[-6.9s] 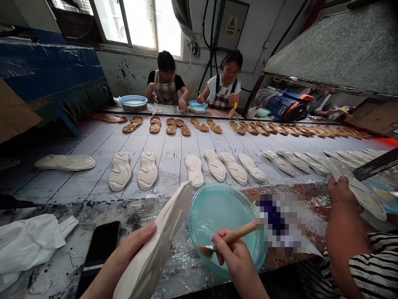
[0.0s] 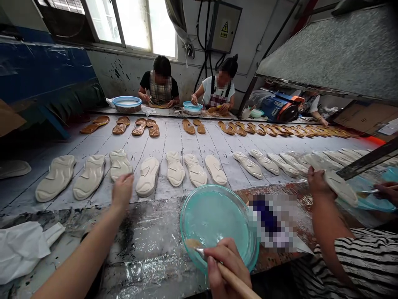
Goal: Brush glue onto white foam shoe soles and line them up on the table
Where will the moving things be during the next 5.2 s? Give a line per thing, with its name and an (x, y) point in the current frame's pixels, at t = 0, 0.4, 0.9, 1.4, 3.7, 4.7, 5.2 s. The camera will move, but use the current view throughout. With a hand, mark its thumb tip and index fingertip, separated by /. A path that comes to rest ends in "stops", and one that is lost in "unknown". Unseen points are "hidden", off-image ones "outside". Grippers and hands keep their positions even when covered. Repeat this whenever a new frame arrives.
wooden-handled glue brush: (223, 271) (234, 261) (238, 259) (210, 230) hidden (240, 241) (234, 242)
white foam shoe sole: (147, 176) (148, 172) (148, 179) (134, 185) hidden hidden hidden
white foam shoe sole: (215, 169) (215, 169) (215, 169) (215, 169) (215, 169) (215, 169) (191, 166)
left hand: (136, 172)/(132, 170) (152, 168)/(148, 164) (146, 177)/(142, 176) (137, 191)/(144, 180) unknown
right hand: (213, 258)/(206, 257) (221, 248)/(213, 248) (224, 242)/(217, 240) (198, 231)/(203, 244) unknown

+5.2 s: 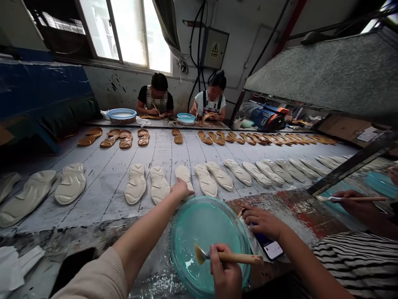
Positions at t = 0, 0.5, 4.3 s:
wooden-handled glue brush: (229, 257) (224, 249) outside
white foam shoe sole: (184, 179) (155, 213) (120, 254)
left hand: (193, 187)/(189, 183) (148, 204)/(163, 202) (124, 230)/(146, 233)
right hand: (247, 228)/(248, 230) (215, 240)/(212, 245) outside

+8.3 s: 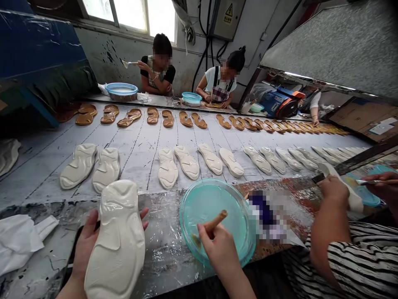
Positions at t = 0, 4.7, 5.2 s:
wooden-handled glue brush: (210, 227) (224, 242) (225, 238)
white foam shoe sole: (116, 241) (95, 161) (95, 161)
white foam shoe sole: (231, 162) (231, 162) (220, 157)
left hand: (103, 211)/(131, 200) (152, 159)/(149, 157) unknown
right hand: (200, 224)/(203, 233) (212, 235)/(212, 224) (347, 148)/(326, 149)

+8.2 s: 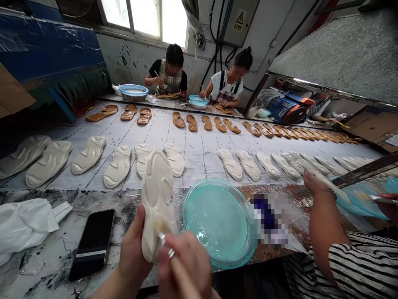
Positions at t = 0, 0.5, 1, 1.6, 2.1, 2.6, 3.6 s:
wooden-handled glue brush: (176, 266) (139, 279) (214, 256) (160, 268) (187, 269) (221, 270) (216, 219)
white foam shoe sole: (158, 203) (159, 211) (162, 209) (162, 214) (161, 212) (183, 229) (133, 239)
left hand: (146, 204)/(166, 195) (153, 199)/(171, 198) (149, 197)/(169, 195) (145, 206)/(167, 206) (146, 195)/(166, 195) (171, 227)/(176, 235) (115, 216)/(141, 208)
right hand: (167, 256)/(165, 248) (152, 293)/(145, 279) (184, 244)/(180, 252) (192, 256)/(194, 246) unknown

